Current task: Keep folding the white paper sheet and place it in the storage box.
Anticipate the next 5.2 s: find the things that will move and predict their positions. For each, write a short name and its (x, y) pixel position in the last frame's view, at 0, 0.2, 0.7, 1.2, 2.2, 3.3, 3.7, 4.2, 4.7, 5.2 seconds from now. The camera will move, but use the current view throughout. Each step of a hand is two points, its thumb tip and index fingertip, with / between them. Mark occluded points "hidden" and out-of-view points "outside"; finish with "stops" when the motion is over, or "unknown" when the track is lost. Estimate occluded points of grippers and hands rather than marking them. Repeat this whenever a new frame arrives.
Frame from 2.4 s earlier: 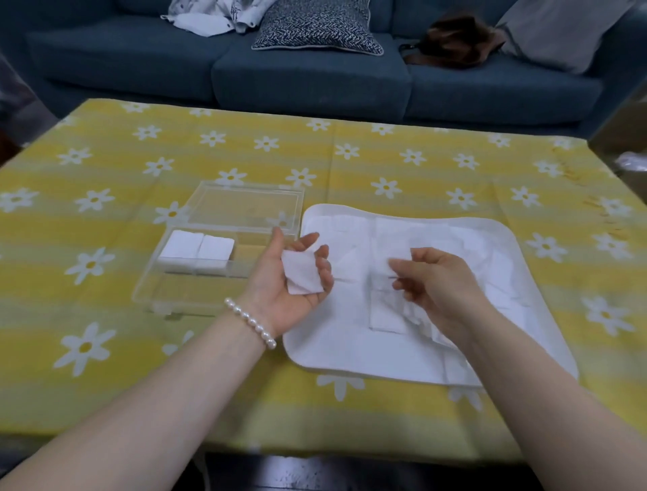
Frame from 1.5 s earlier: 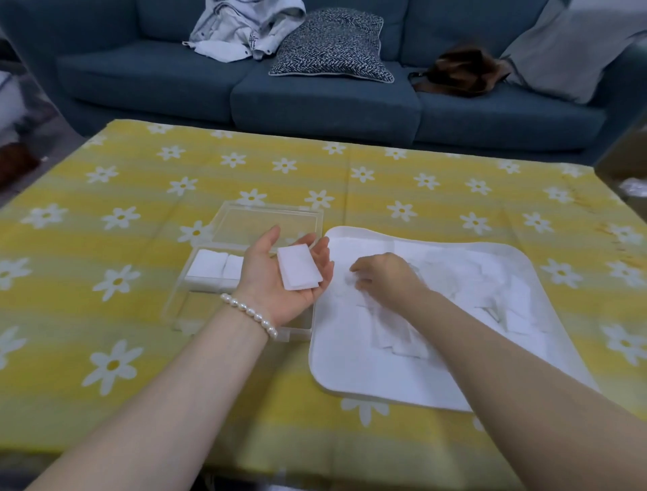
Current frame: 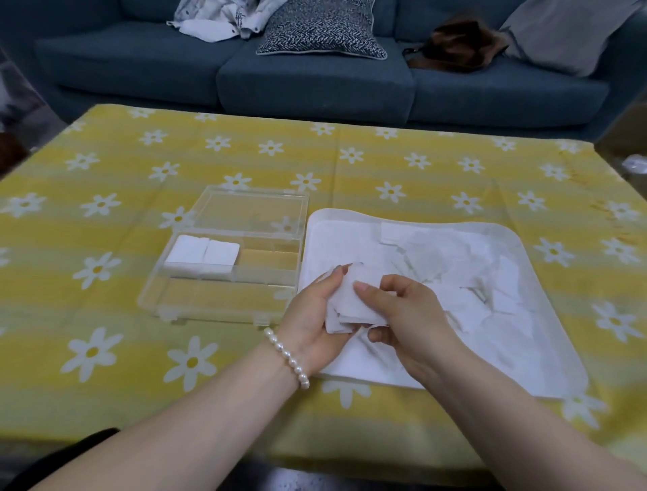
stack of folded white paper sheets: (341, 312) (331, 307) (322, 291) (341, 316) (335, 305) (358, 318) (352, 320) (351, 325) (359, 335) (375, 314)
white paper sheet: (362, 294) (363, 283) (384, 275) (364, 315) hidden hidden hidden hidden hidden hidden
left hand: (346, 267)/(365, 267) (333, 261)/(358, 260) (325, 240)/(354, 260) (363, 269)/(389, 280) (316, 232)/(370, 270) (334, 244)/(405, 286) (345, 247)/(401, 296) (348, 249)/(400, 299) (330, 248)/(411, 306) (357, 267)/(413, 323)
right hand: (356, 284)/(363, 294) (369, 283)/(369, 294) (381, 274)/(388, 280) (358, 294)/(369, 288) (320, 324)/(344, 325) (347, 344)/(339, 256) (338, 352)/(332, 259) (335, 366)/(332, 253) (358, 309)/(360, 300) (375, 284)/(380, 281)

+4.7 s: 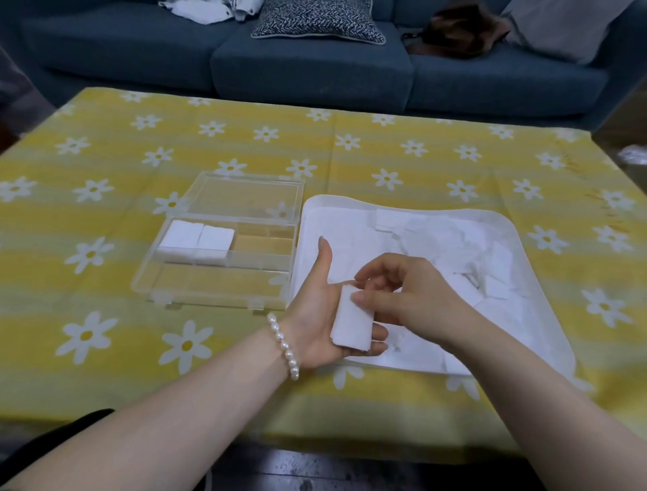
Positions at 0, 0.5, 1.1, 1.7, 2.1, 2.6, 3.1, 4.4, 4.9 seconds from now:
stack of folded white paper sheets: (353, 318) (369, 298) (380, 321) (369, 291) (372, 301) (381, 286) (379, 289) (372, 297) (348, 293)
left hand: (324, 232)/(404, 289) (352, 251)/(406, 307) (352, 255)/(412, 330) (344, 244)/(408, 296) (361, 258)/(415, 296) (382, 299)/(412, 290) (382, 303)/(412, 295) (377, 266)/(416, 272) (363, 269)/(377, 271)
right hand: (352, 293)/(354, 284) (369, 268)/(374, 266) (366, 281)/(372, 282) (355, 326)/(362, 229) (354, 329)/(346, 239) (351, 323)/(354, 222) (351, 329)/(355, 225) (364, 336)/(355, 231) (383, 267)/(391, 225)

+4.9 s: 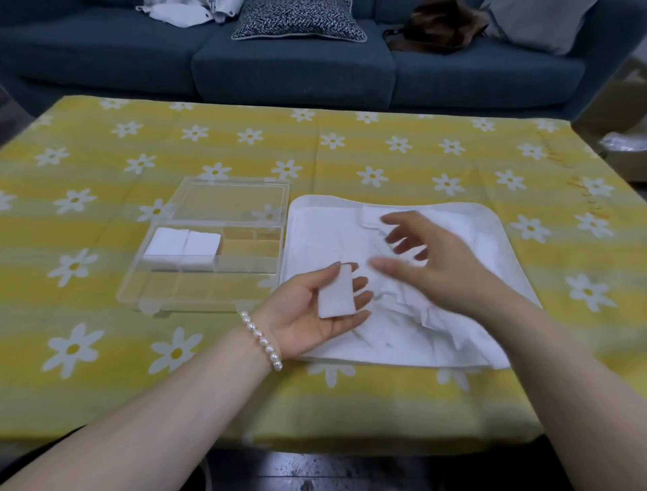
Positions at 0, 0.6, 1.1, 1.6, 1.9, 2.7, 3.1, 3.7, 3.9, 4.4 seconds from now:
stack of folded white paper sheets: (336, 292) (280, 245) (271, 239) (270, 240) (285, 249) (333, 296) (336, 304) (329, 300) (333, 300) (347, 321)
white paper sheet: hidden hidden hidden hidden (348, 233) (358, 277) (353, 279) (341, 275) (341, 275) (359, 300)
left hand: (349, 267)/(363, 269) (283, 225)/(294, 217) (274, 220)/(284, 211) (270, 218)/(281, 211) (286, 228)/(299, 221) (323, 239)/(371, 252) (339, 248)/(371, 256) (337, 251)/(366, 255) (339, 252)/(364, 258) (372, 299)/(390, 287)
right hand: (368, 264)/(375, 222) (356, 257)/(359, 250) (329, 286)/(346, 266) (309, 284)/(319, 252) (346, 231)/(354, 239) (363, 257)/(371, 265) (361, 257)/(366, 271) (360, 263)/(362, 270) (356, 269)/(353, 280) (356, 340)/(343, 240)

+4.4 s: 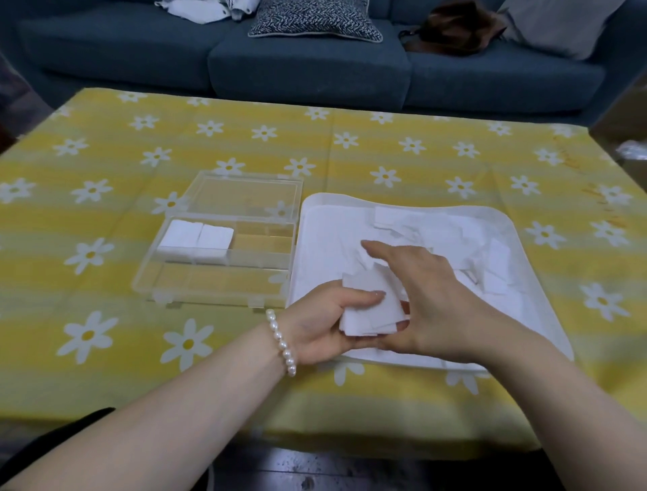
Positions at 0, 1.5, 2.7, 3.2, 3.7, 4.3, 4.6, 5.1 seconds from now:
stack of folded white paper sheets: (359, 319) (355, 312) (351, 311) (352, 309) (355, 312) (353, 304) (354, 307) (354, 309)
white paper sheet: (372, 299) (383, 291) (381, 298) (386, 302) (384, 294) (381, 284) (385, 286) (384, 300)
left hand: (385, 298)/(403, 287) (390, 294)/(409, 277) (393, 309)/(405, 291) (398, 318)/(405, 289) (393, 319)/(405, 292) (394, 300)/(401, 285) (389, 304)/(405, 286) (392, 295)/(403, 281)
right hand: (368, 338)/(358, 238) (361, 345)/(356, 239) (346, 336)/(349, 260) (374, 263)/(385, 241) (362, 276)/(366, 259) (396, 233)/(374, 240) (375, 334)/(393, 279) (366, 334)/(374, 272)

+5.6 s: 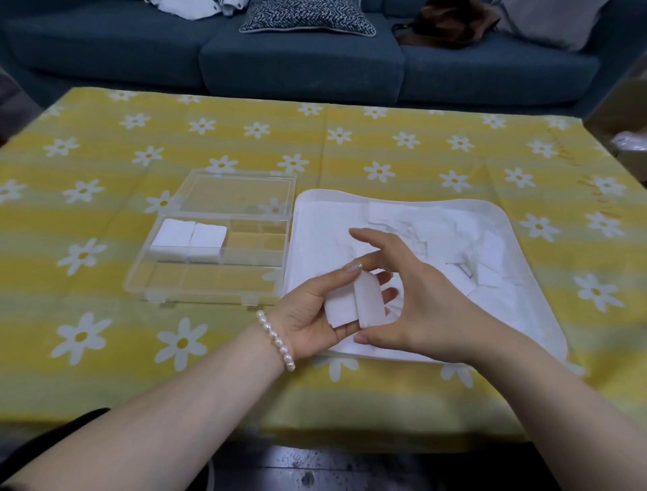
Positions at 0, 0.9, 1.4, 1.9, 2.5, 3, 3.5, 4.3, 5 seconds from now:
stack of folded white paper sheets: (341, 304) (343, 309) (348, 314) (346, 303) (353, 315) (346, 314) (327, 293) (344, 275) (346, 269)
white paper sheet: (369, 299) (368, 291) (373, 287) (374, 282) hidden hidden hidden hidden hidden
white paper sheet: hidden hidden hidden hidden hidden hidden (420, 269) (363, 259) hidden
left hand: (374, 271)/(391, 261) (375, 285)/(396, 268) (378, 304)/(395, 279) (348, 233)/(399, 265) (326, 244)/(392, 288) (314, 246)/(385, 278) (334, 288)/(354, 276) (348, 267)/(365, 258) (339, 261)/(363, 259)
right hand: (351, 334)/(346, 234) (361, 326)/(356, 227) (366, 326)/(361, 227) (365, 319)/(368, 223) (344, 346)/(327, 260) (337, 344)/(317, 258) (430, 262)/(423, 254) (355, 254)/(371, 261) (347, 255)/(364, 267)

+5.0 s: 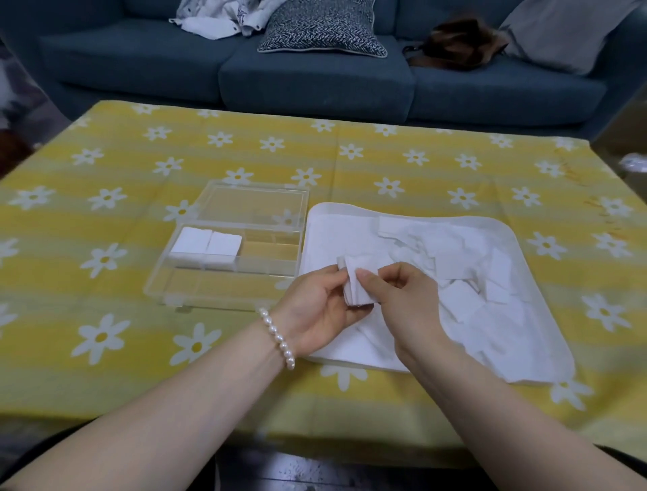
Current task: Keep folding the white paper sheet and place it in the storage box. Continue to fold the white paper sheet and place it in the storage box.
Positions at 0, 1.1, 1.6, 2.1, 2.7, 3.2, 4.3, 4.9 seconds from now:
stack of folded white paper sheets: (358, 280) (254, 244) (254, 255) stops
white paper sheet: hidden hidden hidden hidden hidden (366, 288) (335, 270) (336, 279)
pile of loose white paper sheets: (453, 285) (453, 285) (453, 285) (453, 285) (450, 289) (418, 296) (403, 295) (403, 295)
left hand: (351, 273)/(373, 271) (212, 234)/(229, 233) (234, 248)/(245, 244) (312, 271)/(321, 261) (406, 357)/(409, 333) (363, 309)/(356, 315) (352, 252)/(367, 249) (338, 233)/(370, 247)
right hand: (359, 267)/(375, 279) (262, 242)/(272, 239) (277, 243)/(283, 228) (426, 260)/(422, 264) (451, 283)/(465, 259) (417, 282)/(434, 252) (396, 260)/(388, 256) (409, 253)/(405, 265)

